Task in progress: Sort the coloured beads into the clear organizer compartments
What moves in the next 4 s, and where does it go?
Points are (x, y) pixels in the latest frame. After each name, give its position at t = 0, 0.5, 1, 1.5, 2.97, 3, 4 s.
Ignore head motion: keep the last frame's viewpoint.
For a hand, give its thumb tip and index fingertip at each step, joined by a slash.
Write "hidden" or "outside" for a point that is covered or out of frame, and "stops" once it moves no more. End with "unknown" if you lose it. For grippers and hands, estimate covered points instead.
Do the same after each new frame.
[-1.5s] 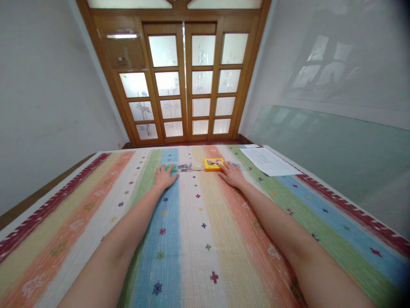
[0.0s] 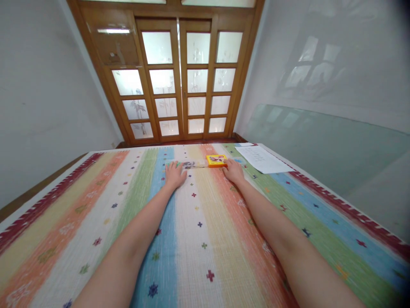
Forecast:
left hand: (186, 171)/(183, 164) (177, 169)/(173, 164) (172, 180)/(173, 172) (181, 198)/(180, 183) stops
right hand: (225, 167)/(224, 162) (224, 168)/(225, 162) (199, 177)/(197, 171) (184, 201)/(183, 184) stops

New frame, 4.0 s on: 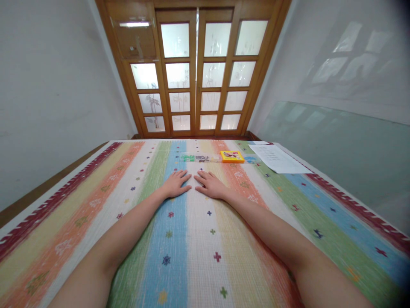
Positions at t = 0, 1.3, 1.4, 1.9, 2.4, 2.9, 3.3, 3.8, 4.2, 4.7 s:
right hand: (196, 189)/(194, 178) (196, 188)/(194, 177) (196, 189)/(194, 177) (195, 193)/(194, 177) (195, 189)/(195, 174) (194, 192)/(193, 176) (194, 192)/(193, 177) (194, 192)/(193, 176) (194, 192)/(193, 177) (239, 154)/(242, 153)

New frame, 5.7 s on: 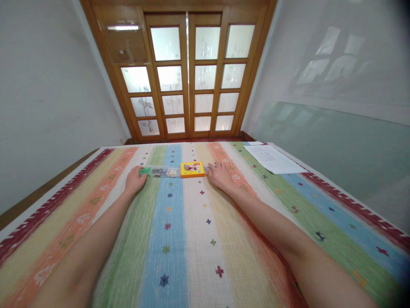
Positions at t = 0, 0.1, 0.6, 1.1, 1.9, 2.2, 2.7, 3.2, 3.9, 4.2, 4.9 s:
small clear box for blue beads: (209, 169) (208, 171) (204, 167) (183, 185) (182, 182) (185, 180) (182, 178) (183, 178) (183, 175) (182, 175) (192, 171)
left hand: (146, 174)/(145, 169) (143, 175)/(142, 170) (177, 184)/(180, 175) (183, 192)/(183, 178) (186, 189)/(183, 171) (181, 185)/(183, 169) (174, 184)/(183, 175) (175, 183)/(186, 177) (185, 181)/(180, 166) (183, 182)/(177, 171) (179, 180)/(176, 167)
right hand: (209, 169)/(209, 165) (208, 173)/(209, 166) (206, 171)/(205, 163) (189, 191)/(186, 183) (189, 181)/(187, 176) (194, 174)/(190, 170) (191, 180)/(186, 168) (190, 184)/(187, 167) (188, 184)/(185, 166) (190, 182)/(185, 169) (199, 176)/(194, 167)

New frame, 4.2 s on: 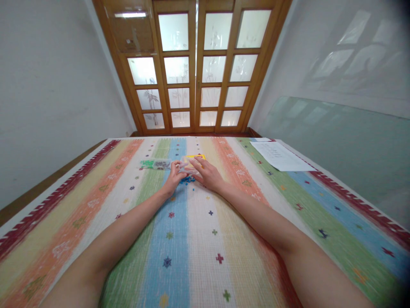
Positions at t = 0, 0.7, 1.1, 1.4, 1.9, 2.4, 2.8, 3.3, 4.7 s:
small clear box for blue beads: (186, 167) (197, 164) (214, 158) (214, 160) (220, 161) stops
left hand: (187, 174)/(182, 163) (183, 172)/(181, 159) (186, 180)/(189, 172) (187, 181)/(190, 173) (187, 181)/(189, 170) (186, 176)/(186, 165) (186, 178)/(187, 165) (186, 178)/(188, 167) (177, 170)/(178, 164)
right hand: (194, 175)/(190, 162) (203, 169)/(198, 161) (221, 161)/(218, 154) (219, 162)/(217, 158) (204, 168)/(205, 164) (203, 169)/(205, 165) (203, 170)/(205, 166) (206, 161)/(209, 162) (213, 157)/(211, 157)

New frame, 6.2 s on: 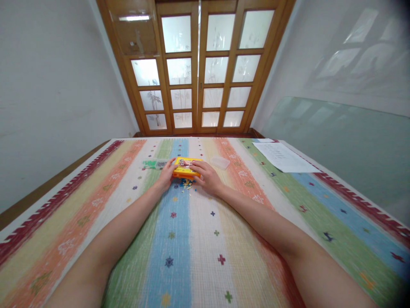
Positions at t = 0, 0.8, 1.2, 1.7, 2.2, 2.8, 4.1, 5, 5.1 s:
yellow plastic case with picture lid: (187, 168) (186, 168) (198, 161) stops
small clear box for yellow beads: (179, 164) (179, 164) (179, 164) (180, 165) (180, 164) (188, 170) (191, 172) stops
left hand: (179, 166)/(177, 159) (178, 165)/(178, 161) (177, 167)/(178, 162) (177, 173)/(180, 166) (177, 172)/(179, 161) (190, 174)/(189, 164) (183, 176)/(189, 162) stops
right hand: (195, 176)/(188, 168) (194, 178)/(187, 169) (207, 168)/(202, 160) (207, 169)/(201, 162) (204, 170)/(198, 164) (195, 175)/(190, 169) (200, 173)/(195, 169) (199, 176)/(194, 170) (198, 176)/(193, 169)

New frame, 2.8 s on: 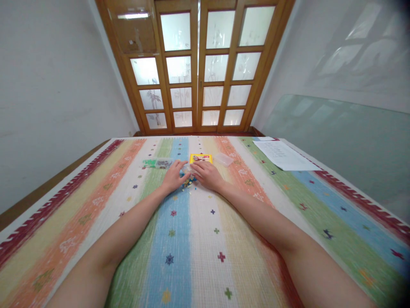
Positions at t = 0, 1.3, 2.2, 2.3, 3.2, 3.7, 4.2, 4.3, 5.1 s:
small clear box for yellow beads: (188, 169) (191, 171) (191, 171) (191, 170) (201, 161) stops
small clear box for dark brown beads: (164, 163) (164, 163) (164, 163) (164, 163) (168, 163) (171, 166) (175, 162) (178, 162) (193, 170)
left hand: (190, 173)/(189, 163) (183, 174)/(189, 160) (182, 173)/(190, 160) (185, 173)/(189, 159) (172, 163)/(173, 159) (171, 170)/(168, 161) (176, 165)/(171, 155) (180, 167)/(175, 154) (195, 176)/(191, 161)
right hand: (195, 174)/(190, 167) (200, 171)/(195, 168) (199, 175)/(194, 169) (198, 175)/(193, 168) (204, 167)/(200, 160) (209, 166)/(204, 159) (204, 168)/(202, 160) (202, 168)/(199, 160) (202, 166)/(199, 165)

